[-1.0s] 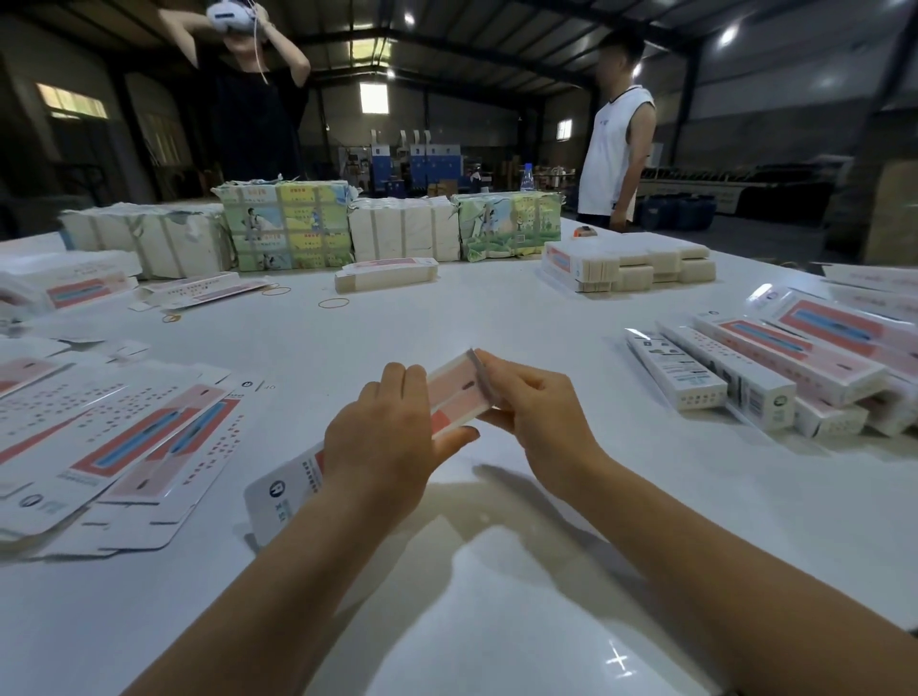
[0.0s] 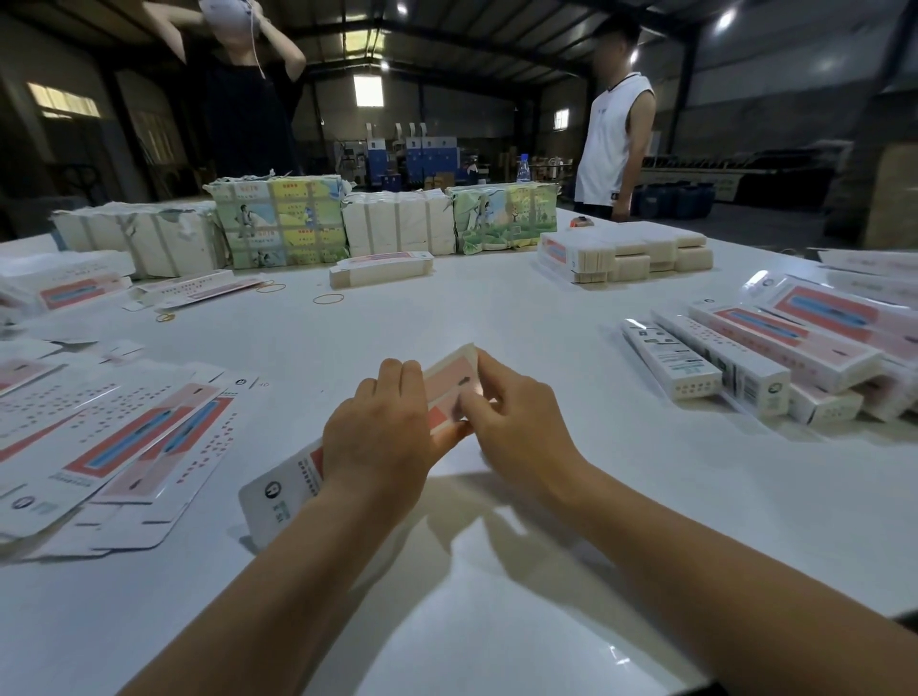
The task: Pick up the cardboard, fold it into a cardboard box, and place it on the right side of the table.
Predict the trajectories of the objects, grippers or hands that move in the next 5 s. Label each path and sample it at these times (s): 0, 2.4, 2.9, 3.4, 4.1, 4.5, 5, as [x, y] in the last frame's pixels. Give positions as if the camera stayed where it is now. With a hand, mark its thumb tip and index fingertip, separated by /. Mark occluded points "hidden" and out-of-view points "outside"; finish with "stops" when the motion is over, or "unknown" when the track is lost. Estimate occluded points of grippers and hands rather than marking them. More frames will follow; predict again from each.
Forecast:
pink and white cardboard box: [382, 439] hidden hidden hidden [817, 309] stops
pink and white cardboard box: [20, 376] [20, 376] hidden hidden [427, 410] [416, 414] [415, 421]
left hand: [471, 413]/[410, 404] [440, 425]/[441, 423] unknown
right hand: [470, 382]/[455, 397] [485, 427]/[472, 426] unknown

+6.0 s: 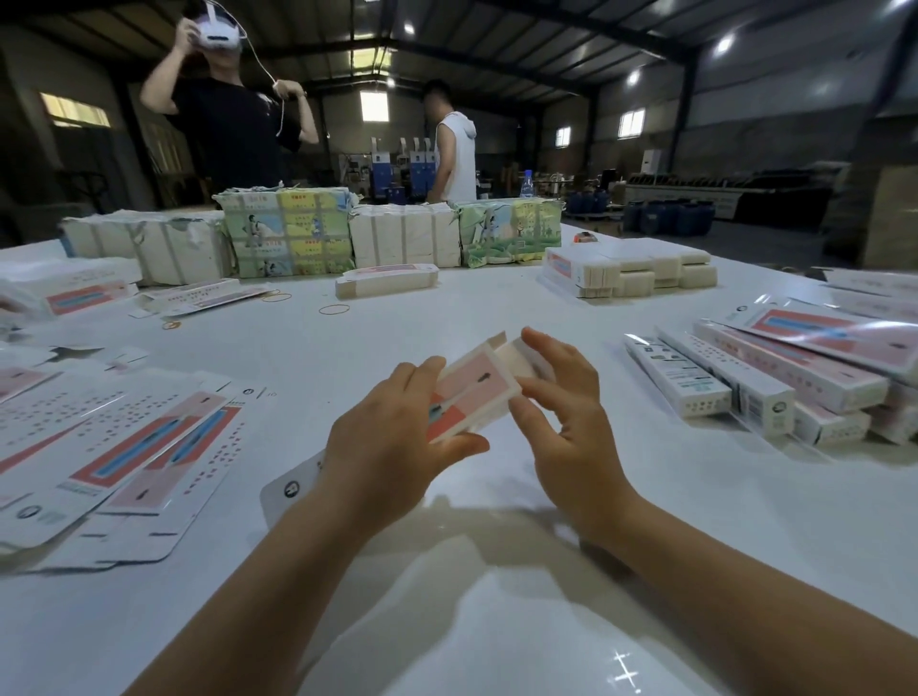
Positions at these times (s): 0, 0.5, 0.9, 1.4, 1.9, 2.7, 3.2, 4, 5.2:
pink and white cardboard box: [402, 428] [412, 431] [414, 425] [401, 453] [398, 445] [400, 448] [386, 453] [465, 380] hidden
left hand: [490, 435]/[448, 347] [501, 441]/[456, 352] [495, 429]/[448, 359] [511, 443]/[453, 372] [478, 459]/[432, 392] [483, 459]/[432, 393] [477, 460]/[424, 404] [454, 461]/[444, 404] [464, 458]/[465, 462]
right hand: [508, 392]/[488, 375] [519, 400]/[536, 329] [499, 388]/[545, 313] [511, 396]/[493, 383] [509, 385]/[501, 362] [520, 394]/[491, 398] [492, 421]/[479, 375] [520, 392]/[506, 335] [485, 447]/[469, 450]

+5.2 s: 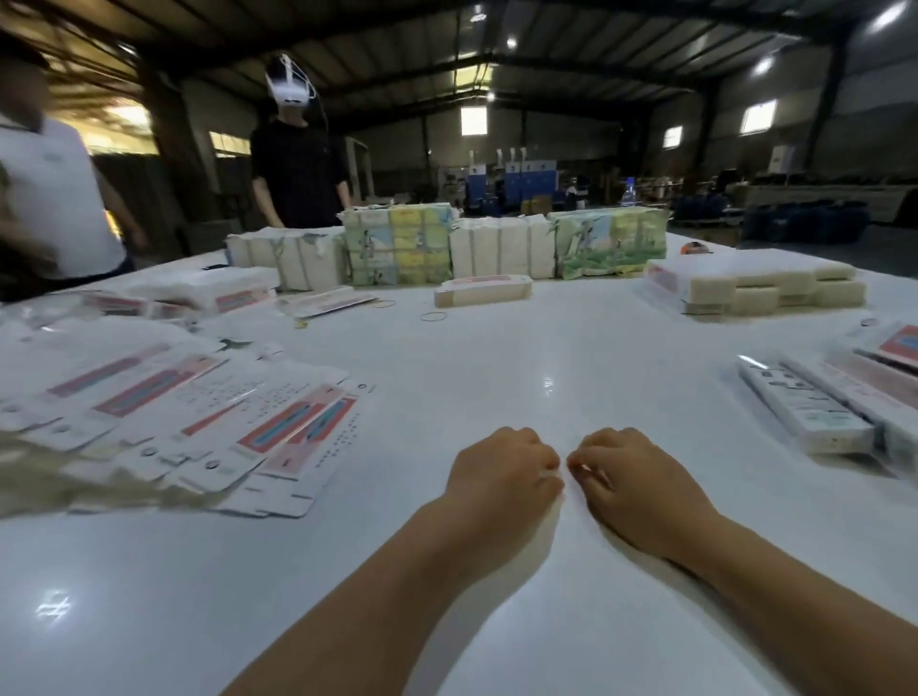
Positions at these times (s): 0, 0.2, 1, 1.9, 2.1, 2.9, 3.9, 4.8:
pink and white cardboard box: [280, 425] [280, 425] [289, 422] [530, 437] [529, 441] [514, 457] [524, 445] [516, 457]
left hand: [557, 465]/[557, 469] [451, 407]/[455, 396] [298, 427]/[293, 421] [582, 459]/[586, 391] [584, 462]/[564, 374] [584, 503]/[542, 434] [588, 459]/[544, 397] [601, 468]/[548, 407]
right hand: [578, 456]/[561, 458] [577, 458]/[558, 455] [581, 478]/[566, 477] [638, 384]/[606, 399] [625, 407]/[604, 397] [615, 450]/[590, 442] [612, 429]/[595, 418] [599, 418]/[647, 372]

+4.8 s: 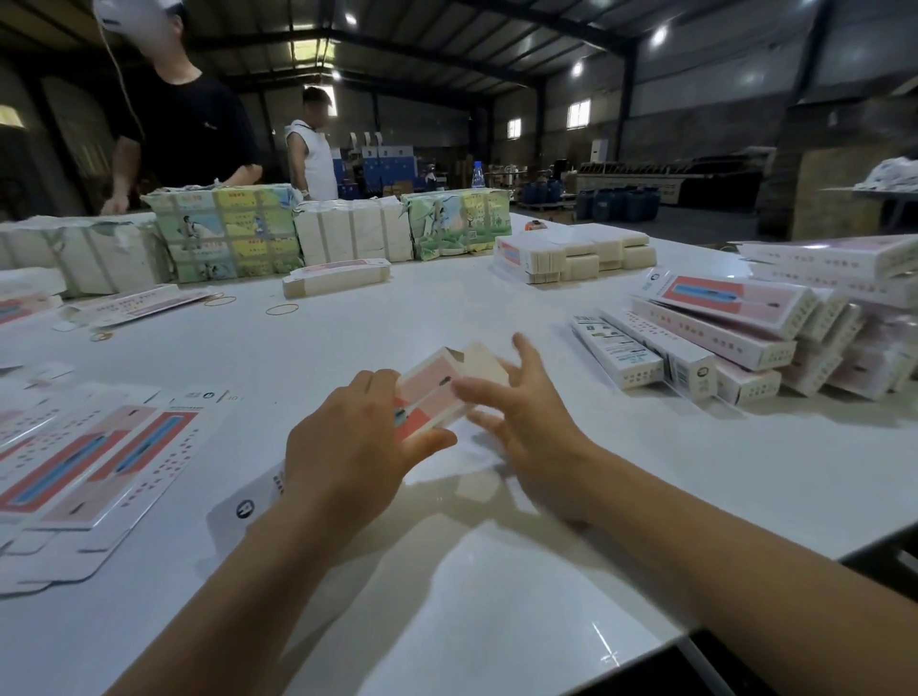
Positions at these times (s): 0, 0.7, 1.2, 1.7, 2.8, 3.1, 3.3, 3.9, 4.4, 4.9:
pink and white cardboard box: [366, 438] [355, 442] [352, 445] [347, 457] [628, 190] [871, 231] [734, 245] stops
pink and white cardboard box: [138, 452] [138, 452] [138, 452] [138, 452] [138, 452] [138, 452] [138, 452] [138, 452] [138, 446] [177, 418]
left hand: [453, 431]/[403, 381] [451, 425]/[395, 380] [456, 432]/[400, 384] [436, 476]/[385, 427] [405, 400]/[383, 375] [432, 418]/[417, 406] [430, 438]/[434, 431] [401, 420]/[400, 424] [168, 457]/[107, 450] [192, 445]/[156, 425]
right hand: [450, 383]/[493, 334] [467, 354]/[440, 369] [470, 358]/[442, 364] [467, 395]/[448, 420] [621, 240]/[616, 204] [820, 279]/[822, 258] [720, 247]/[711, 227] [442, 416]/[432, 425] [455, 436]/[441, 433] [443, 424]/[433, 429]

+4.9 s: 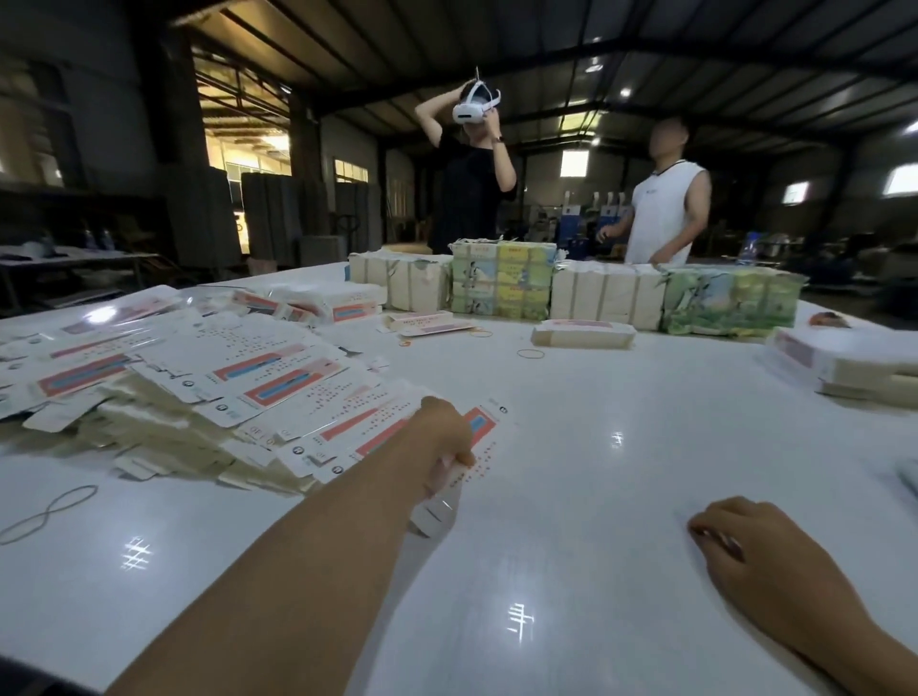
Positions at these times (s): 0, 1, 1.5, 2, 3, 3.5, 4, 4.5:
pink and white cardboard box: [466, 433] [683, 485] [700, 503] [708, 497] [664, 510] [658, 494] [663, 500] [668, 523]
left hand: [467, 458]/[443, 430] [705, 557]/[680, 456] [705, 568]/[699, 453] [711, 565]/[703, 449] [646, 501]/[662, 502] [705, 538]/[671, 441] [708, 512]/[685, 472] [717, 541]/[694, 466]
right hand: [702, 534]/[688, 535] [822, 465]/[761, 473] [786, 498]/[732, 477] [777, 518]/[752, 467] [725, 496]/[706, 495] [751, 463]/[706, 485] [760, 479]/[747, 455] [784, 511]/[759, 429]

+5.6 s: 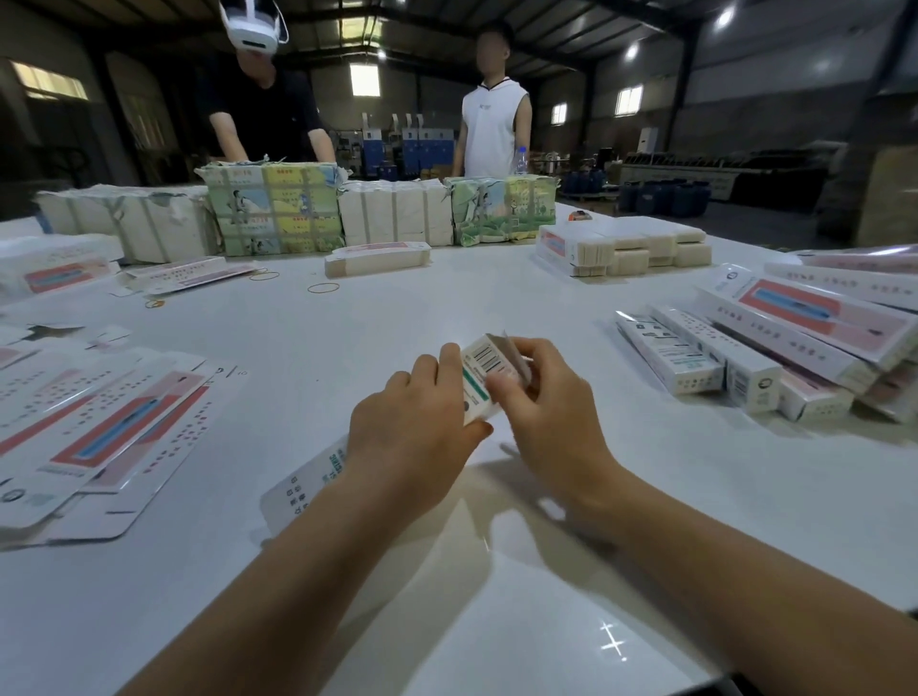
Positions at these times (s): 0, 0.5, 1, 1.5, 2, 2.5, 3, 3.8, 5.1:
pink and white cardboard box: [402, 428] [391, 435] [389, 430] [394, 434] [399, 440] [394, 428] [602, 240] hidden [753, 298]
pink and white cardboard box: [112, 429] [112, 429] [112, 429] [112, 429] [112, 429] [112, 429] [112, 429] [112, 429] [413, 418]
left hand: [492, 399]/[453, 321] [483, 402]/[451, 321] [457, 432]/[432, 349] [461, 432]/[424, 354] [473, 442]/[436, 364] [471, 427]/[451, 345] [448, 412]/[441, 367] [474, 434]/[481, 440] [402, 419]/[431, 399]
right hand: [491, 369]/[494, 352] [500, 354]/[481, 357] [508, 354]/[493, 355] [512, 371]/[485, 367] [508, 362]/[485, 366] [466, 429]/[466, 325] [607, 289]/[616, 244] [497, 385]/[482, 381] [508, 338]/[488, 364]

